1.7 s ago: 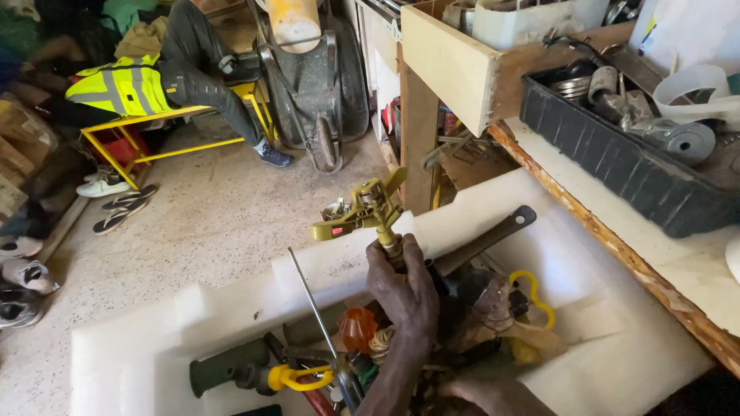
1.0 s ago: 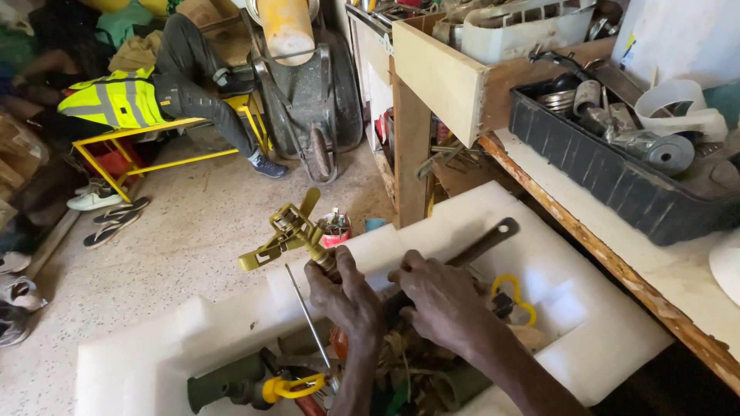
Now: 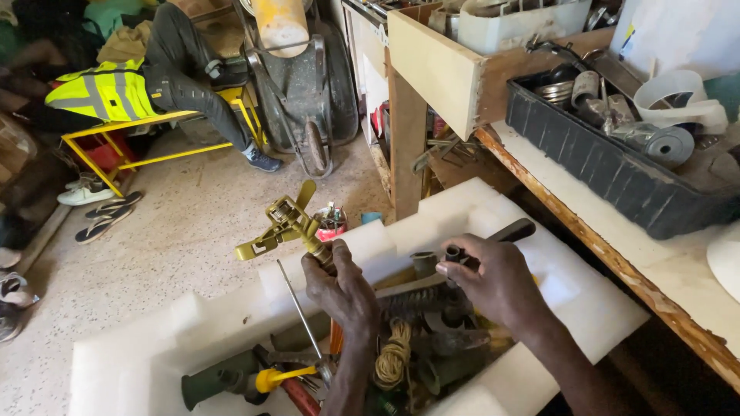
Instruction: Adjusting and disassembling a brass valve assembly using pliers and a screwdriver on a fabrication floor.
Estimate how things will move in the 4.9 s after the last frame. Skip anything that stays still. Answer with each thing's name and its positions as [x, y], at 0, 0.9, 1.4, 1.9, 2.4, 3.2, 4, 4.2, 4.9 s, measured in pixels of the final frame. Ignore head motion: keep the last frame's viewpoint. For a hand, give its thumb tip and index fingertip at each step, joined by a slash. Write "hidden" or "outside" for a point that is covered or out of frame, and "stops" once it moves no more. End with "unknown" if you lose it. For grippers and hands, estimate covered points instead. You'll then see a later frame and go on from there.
brass impact sprinkler: [303, 232] [382, 218] [380, 231] [386, 231] [387, 234] [312, 217] [314, 212] [303, 213] [296, 219]
red-handled pliers: [301, 398] [301, 398] [290, 368] [277, 332] [261, 286] [360, 241] [352, 229] [342, 218] [343, 205]
short dark pipe fitting: [456, 255] [402, 288] stops
yellow heart-shaped sprinkler: [284, 376] [284, 376] [277, 360] [231, 361] [206, 346] stops
left hand: [335, 246]/[339, 251] [394, 245]/[391, 255] [387, 241]/[395, 256] [376, 238]/[400, 244] [374, 247]/[391, 253] [304, 226]/[323, 220] [321, 220]/[329, 231] [304, 220]/[317, 225] [301, 219]/[312, 229]
right hand: [444, 266]/[443, 245] [387, 411]/outside [292, 394]/[291, 395] [257, 375]/[260, 378] [272, 310]/[270, 260] [373, 248]/[376, 249] [374, 236]/[381, 225] [366, 209]/[377, 198] [357, 163]/[408, 166]

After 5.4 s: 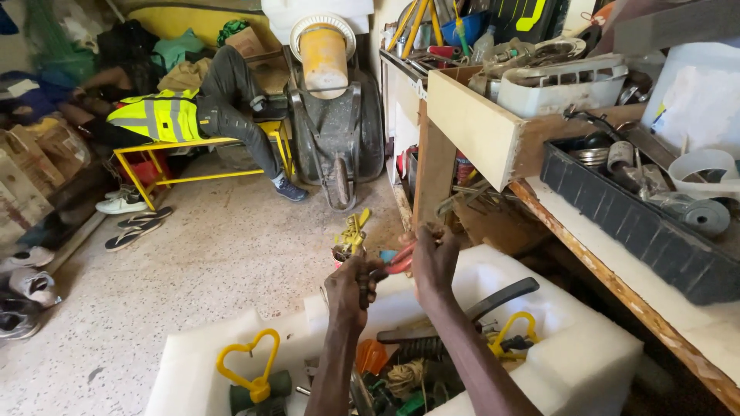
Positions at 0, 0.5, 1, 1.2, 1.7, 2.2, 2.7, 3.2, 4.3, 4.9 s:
brass impact sprinkler: [353, 246] [345, 259] [338, 267] [344, 265] [343, 263] [333, 265] [314, 255] [311, 252] [296, 266] [294, 261]
red-handled pliers: [400, 260] [411, 294] [398, 290] [407, 267] [395, 273] [373, 271] [367, 284] [364, 294] [363, 285] [363, 284]
left hand: [359, 256]/[370, 261] [346, 260]/[357, 257] [356, 262]/[360, 262] [361, 261]/[357, 260] [351, 254]/[360, 253] [342, 257]/[350, 262] [327, 246]/[344, 256] [331, 243]/[355, 246] [313, 247]/[319, 239] [294, 242]/[321, 236]
right hand: [413, 231]/[416, 228] [400, 239]/[396, 262] [399, 268]/[403, 286] [424, 223]/[416, 244] [391, 216]/[383, 225] [368, 221]/[373, 240] [405, 260]/[359, 298] [377, 268]/[366, 284] [354, 311]/[354, 277] [356, 319]/[360, 274]

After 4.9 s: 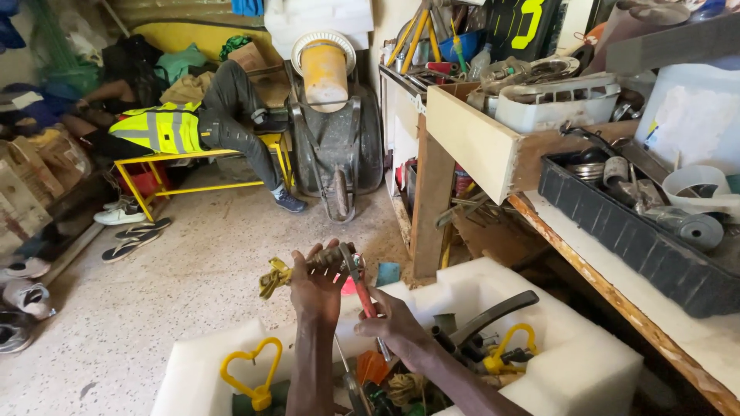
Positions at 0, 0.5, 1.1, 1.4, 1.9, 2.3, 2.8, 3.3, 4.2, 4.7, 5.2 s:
brass impact sprinkler: [294, 273] [309, 262] [302, 265] [305, 264] [313, 263] [324, 252] [284, 258] [277, 269] [279, 263] [289, 267] [310, 260]
red-handled pliers: [363, 296] [376, 292] [369, 294] [369, 288] [375, 291] [379, 284] [359, 296] [358, 305] [355, 305] [366, 298] [375, 290]
left hand: [294, 254]/[321, 247] [326, 252]/[332, 251] [278, 245]/[282, 268] [278, 250]/[304, 272] [286, 252]/[305, 267] [275, 253]/[295, 251] [255, 260]/[266, 260] [257, 254]/[261, 253] [263, 243]/[244, 258] [251, 251]/[273, 279] [270, 251]/[284, 259]
right hand: [356, 330]/[359, 285] [371, 310]/[365, 297] [365, 319]/[363, 280] [360, 325]/[375, 270] [363, 319]/[365, 282] [368, 309]/[375, 275] [357, 322]/[348, 300] [357, 331]/[349, 316] [357, 331]/[349, 297] [356, 327]/[355, 288] [367, 313]/[369, 284]

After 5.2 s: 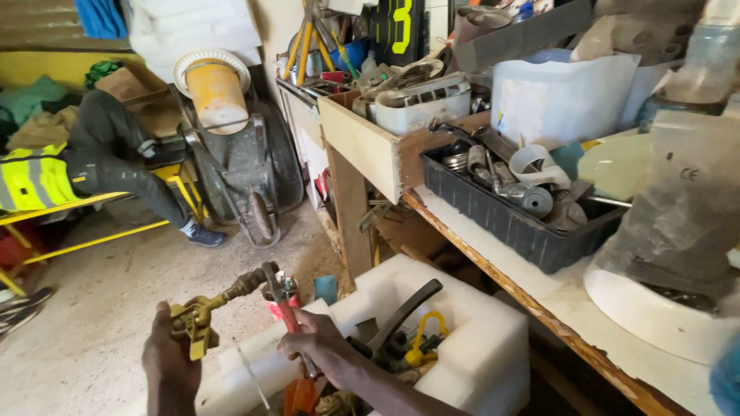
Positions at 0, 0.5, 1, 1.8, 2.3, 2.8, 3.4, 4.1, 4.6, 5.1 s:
brass impact sprinkler: [215, 303] [197, 295] [191, 305] [191, 311] [193, 307] [188, 309] [179, 318] [209, 318] [177, 327] [166, 355]
red-handled pliers: [289, 318] [284, 326] [282, 331] [275, 328] [272, 321] [264, 321] [255, 335] [265, 338] [253, 349] [239, 354]
left hand: [162, 305]/[183, 309] [169, 312]/[171, 306] [175, 303]/[178, 289] [198, 300]/[198, 298] [203, 297]/[197, 298] [195, 303]/[198, 298] [185, 311]/[194, 303] [191, 306]/[192, 302] [165, 305]/[167, 283] [161, 327]/[181, 313]
right hand: [281, 346]/[285, 312] [278, 355]/[284, 315] [281, 353]/[277, 319] [266, 358]/[272, 324] [257, 343]/[267, 307] [259, 359]/[272, 310] [258, 377]/[260, 365] [256, 380]/[273, 378] [246, 334]/[241, 356] [254, 405]/[262, 398]

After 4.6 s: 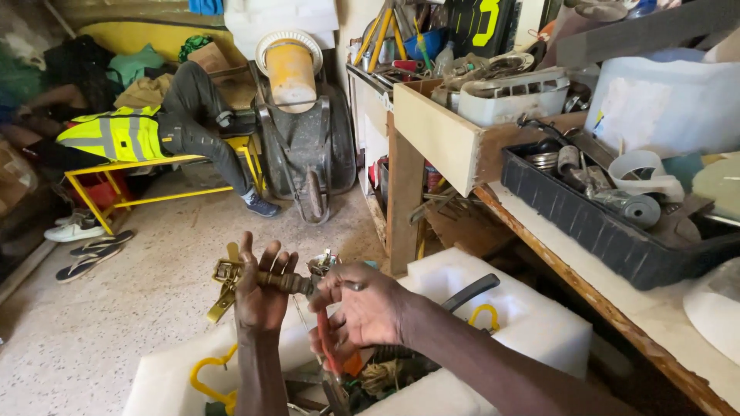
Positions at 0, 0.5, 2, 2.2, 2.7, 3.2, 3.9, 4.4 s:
brass impact sprinkler: [254, 277] [239, 300] [230, 301] [232, 293] [235, 290] [247, 285] [252, 292] [272, 276]
red-handled pliers: [325, 309] [307, 312] [323, 337] [332, 311] [334, 305] [301, 282] [283, 276] [295, 254]
left hand: [248, 256]/[250, 236] [237, 275]/[256, 266] [220, 285]/[232, 283] [224, 275]/[238, 274] [225, 263]/[252, 266] [246, 264]/[267, 264] [247, 271]/[276, 268] [276, 257]/[300, 255]
right hand: [321, 294]/[312, 313] [316, 360]/[323, 356] [327, 362]/[345, 369] [344, 335]/[348, 340] [332, 288]/[311, 288] [284, 239]/[289, 257] [271, 225]/[292, 236] [289, 198]/[303, 210]

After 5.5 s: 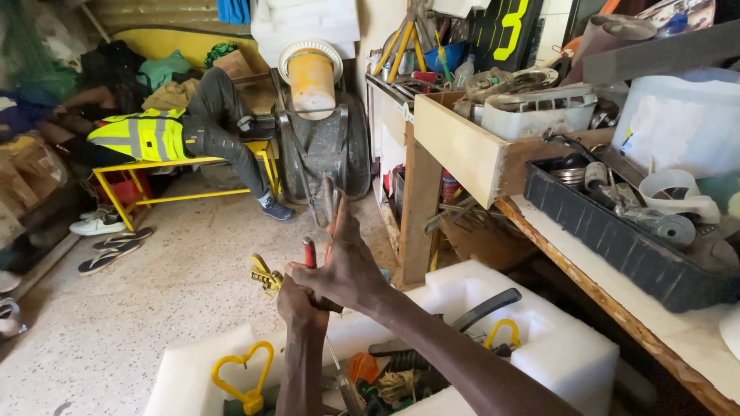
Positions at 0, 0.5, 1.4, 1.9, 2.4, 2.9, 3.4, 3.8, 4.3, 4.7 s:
brass impact sprinkler: [281, 284] [272, 291] [287, 286] [278, 280] [284, 284] [274, 303] [284, 286] [280, 290] [273, 286] [280, 285]
red-handled pliers: [320, 254] [321, 256] [341, 246] [341, 257] [353, 246] [320, 271] [357, 249] [348, 250] [323, 253] [348, 250]
left hand: [294, 272]/[299, 272] [287, 272]/[292, 268] [295, 272]/[302, 265] [291, 269]/[299, 265] [297, 266]/[304, 261] [283, 276]/[300, 273] [286, 263]/[311, 256] [279, 270]/[301, 260] [286, 267]/[302, 263] [286, 261]/[307, 254]
right hand: [292, 270]/[343, 191] [293, 279]/[331, 222] [317, 260]/[346, 217] [315, 284]/[337, 240] [323, 246]/[349, 219] [299, 293]/[313, 235] [343, 211]/[354, 225] [321, 231]/[354, 209] [303, 254]/[333, 194] [331, 211]/[346, 213]

